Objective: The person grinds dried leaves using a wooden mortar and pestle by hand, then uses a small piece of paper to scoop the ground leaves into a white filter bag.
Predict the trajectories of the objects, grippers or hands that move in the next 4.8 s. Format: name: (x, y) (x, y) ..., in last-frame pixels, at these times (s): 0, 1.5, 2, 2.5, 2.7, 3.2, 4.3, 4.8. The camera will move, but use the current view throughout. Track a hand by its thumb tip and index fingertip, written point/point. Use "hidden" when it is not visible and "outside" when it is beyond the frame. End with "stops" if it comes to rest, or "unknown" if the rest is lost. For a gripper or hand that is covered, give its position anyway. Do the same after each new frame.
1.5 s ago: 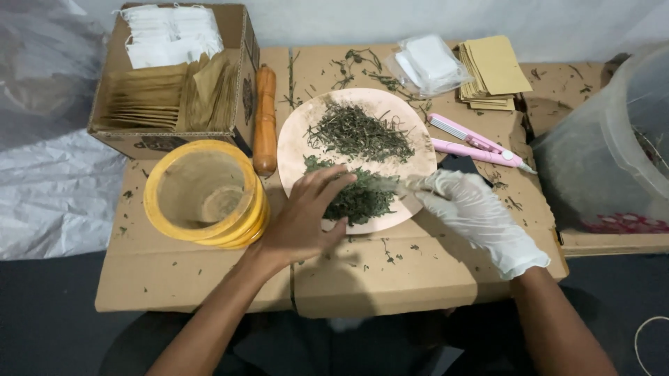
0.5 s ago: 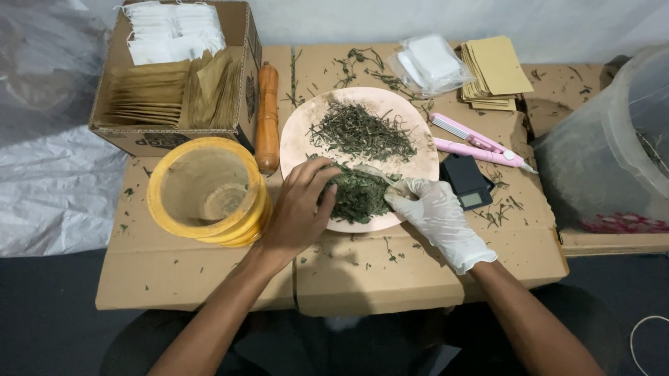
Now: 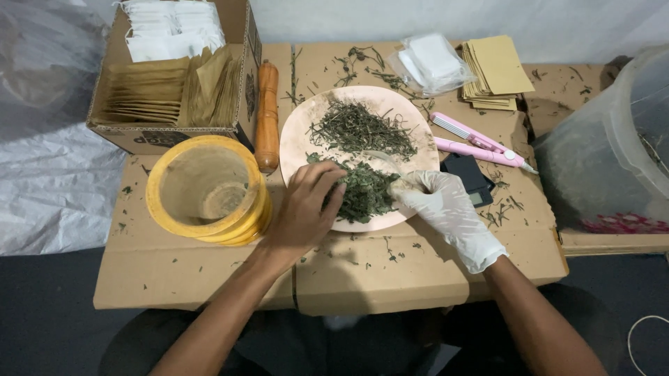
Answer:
clear plastic spoon: (391, 165) (373, 175) (375, 174) (398, 148) (412, 139) (409, 174) (392, 174) hidden
left hand: (345, 186)/(350, 174) (343, 184)/(355, 175) (328, 184)/(344, 179) (353, 182)/(354, 177) (338, 178)/(349, 171) (324, 173)/(337, 165) (317, 171)/(332, 159) (322, 170)/(338, 162)
right hand: (394, 195)/(396, 190) (368, 217)/(373, 198) (375, 197)/(380, 185) (388, 169)/(392, 162) (398, 153)/(409, 147) (415, 184)/(414, 176) (397, 190)/(400, 177) (395, 181)/(400, 154)

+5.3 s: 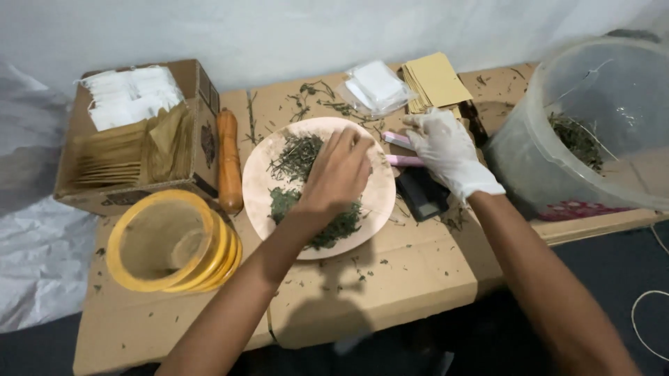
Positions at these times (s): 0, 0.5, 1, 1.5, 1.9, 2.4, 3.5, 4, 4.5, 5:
white filter bag: hidden hidden hidden hidden (386, 89) (410, 96) (356, 164) (330, 201) (324, 217) (309, 219)
clear plastic pack of filter bags: (376, 89) (369, 81) (367, 82) (371, 82) (369, 79) (363, 91) stops
left hand: (363, 157)/(371, 143) (381, 113)/(379, 102) (367, 94)/(377, 85) (370, 98)/(379, 75) (375, 109)/(375, 85) (409, 99)/(399, 79) (346, 165)/(345, 172) (321, 201)/(320, 205) (314, 217)/(316, 225) (312, 215)/(305, 217)
right hand: (408, 133)/(402, 123) (394, 113)/(387, 105) (381, 98)/(375, 82) (384, 100)/(385, 97) (384, 97)/(385, 94) (425, 86)/(435, 86) (427, 168)/(424, 152) (431, 186)/(432, 179) (331, 217)/(338, 190) (331, 207)/(329, 201)

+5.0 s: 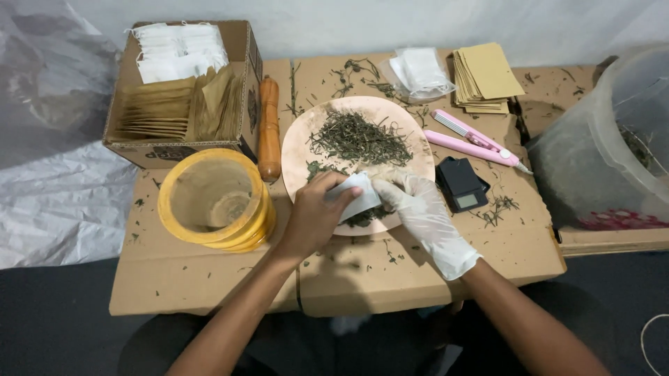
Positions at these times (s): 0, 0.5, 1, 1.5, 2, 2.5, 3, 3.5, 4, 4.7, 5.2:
white filter bag: (355, 195) (360, 196) (371, 208) (366, 202) (368, 196) (377, 202) (379, 208) (379, 206) (379, 207) (379, 210) (340, 176)
left hand: (363, 191)/(354, 192) (358, 187)/(359, 196) (370, 211)/(370, 204) (362, 198)/(365, 196) (375, 198)/(373, 182) (377, 197)/(377, 193) (379, 200)/(383, 195) (380, 202)/(381, 200) (379, 206)/(381, 203) (398, 234)/(386, 188) (352, 188)/(341, 157)
right hand: (377, 187)/(375, 181) (376, 206)/(377, 190) (382, 197)/(382, 187) (391, 187)/(386, 187) (375, 209)/(377, 192) (375, 221)/(365, 204) (368, 236)/(366, 215) (370, 233)/(369, 220) (371, 227)/(371, 220) (373, 226)/(377, 229) (392, 205)/(401, 184)

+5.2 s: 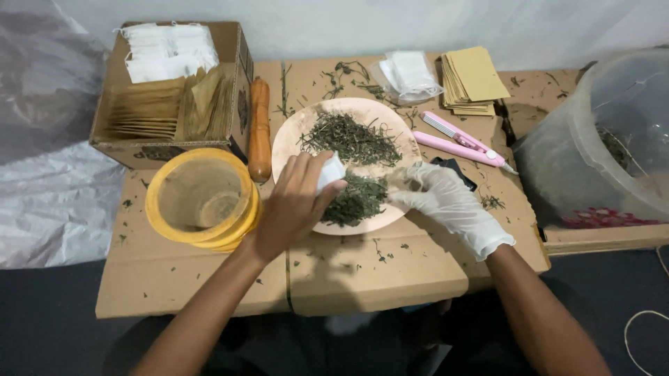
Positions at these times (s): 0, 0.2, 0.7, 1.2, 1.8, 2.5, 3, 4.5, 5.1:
clear plastic spoon: (385, 188) (384, 183) (394, 162) (399, 147) (405, 164) (404, 170) (399, 173) (394, 162) (390, 168)
white filter bag: (330, 172) (328, 183) (323, 182) (320, 182) (323, 183) (325, 183) (326, 187) (335, 188) (339, 189)
left hand: (342, 184)/(332, 153) (340, 194)/(326, 162) (335, 192)/(325, 159) (334, 191)/(321, 158) (339, 195)/(325, 159) (340, 195)/(325, 160) (341, 198)/(326, 165) (354, 203)/(336, 168) (360, 205)/(340, 165)
right hand: (383, 201)/(391, 180) (393, 201)/(397, 184) (407, 188)/(415, 178) (415, 183)/(410, 154) (426, 163)/(425, 158) (427, 155)/(426, 158) (412, 164)/(411, 172) (436, 141)/(430, 149) (413, 158)/(412, 167)

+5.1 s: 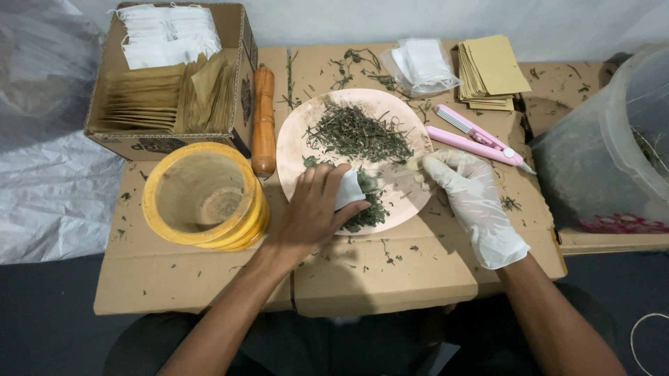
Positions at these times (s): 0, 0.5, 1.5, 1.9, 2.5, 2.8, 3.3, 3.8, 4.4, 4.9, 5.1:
clear plastic spoon: (401, 169) (377, 174) (386, 167) (404, 159) (395, 169) (394, 167) (386, 167) (381, 166) (385, 164) (381, 168) (379, 172)
white filter bag: (348, 189) (352, 188) (348, 185) (346, 181) (352, 184) (349, 183) (350, 177) (346, 176) (349, 178) (359, 184) (358, 176)
left hand: (369, 206)/(349, 165) (371, 207)/(356, 165) (365, 199)/(352, 160) (364, 195)/(349, 157) (369, 200)/(355, 162) (367, 197)/(355, 159) (366, 193)/(357, 153) (365, 186)/(353, 140) (376, 197)/(349, 131) (376, 203)/(364, 157) (367, 194)/(361, 154)
right hand: (426, 159)/(424, 168) (389, 160)/(387, 161) (410, 159)/(403, 165) (437, 137)/(425, 151) (429, 141)/(422, 151) (435, 139)/(427, 149) (417, 146)/(408, 154) (413, 158)/(406, 157) (420, 149)/(415, 155) (399, 162)/(393, 164) (396, 180)/(393, 174)

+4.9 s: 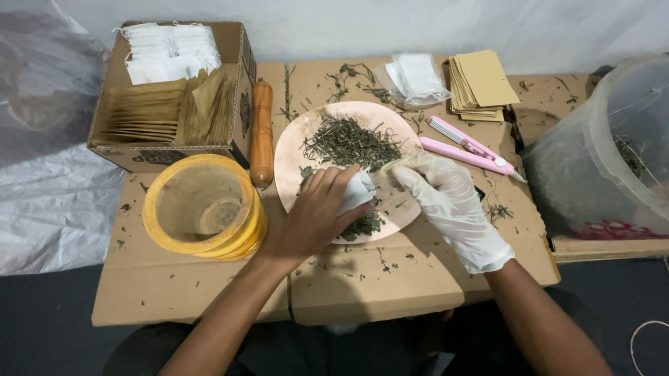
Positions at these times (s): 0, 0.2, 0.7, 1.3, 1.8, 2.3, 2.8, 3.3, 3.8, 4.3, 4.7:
clear plastic spoon: (376, 175) (375, 179) (401, 155) (382, 170) (383, 170) (402, 162) (408, 177) (396, 195) (402, 186) (407, 175) (400, 172)
white filter bag: (355, 191) (355, 184) (349, 179) (351, 179) (347, 179) (341, 179) (331, 183) (333, 185) (336, 185) (339, 187) (346, 190)
left hand: (373, 209)/(360, 165) (364, 201)/(357, 162) (358, 192)/(347, 155) (357, 193)/(351, 156) (355, 192)/(346, 155) (346, 192)/(338, 157) (335, 197)/(329, 161) (337, 199)/(333, 164) (340, 200)/(334, 164) (343, 204)/(335, 166) (350, 206)/(342, 170)
right hand: (394, 170)/(388, 171) (391, 187)/(388, 181) (433, 145)/(423, 157) (405, 165)/(399, 169) (411, 170)/(405, 174) (437, 136)/(428, 153) (432, 163)/(430, 176) (417, 181)/(416, 189) (416, 166)/(418, 184) (441, 154)/(436, 169) (446, 145)/(432, 157)

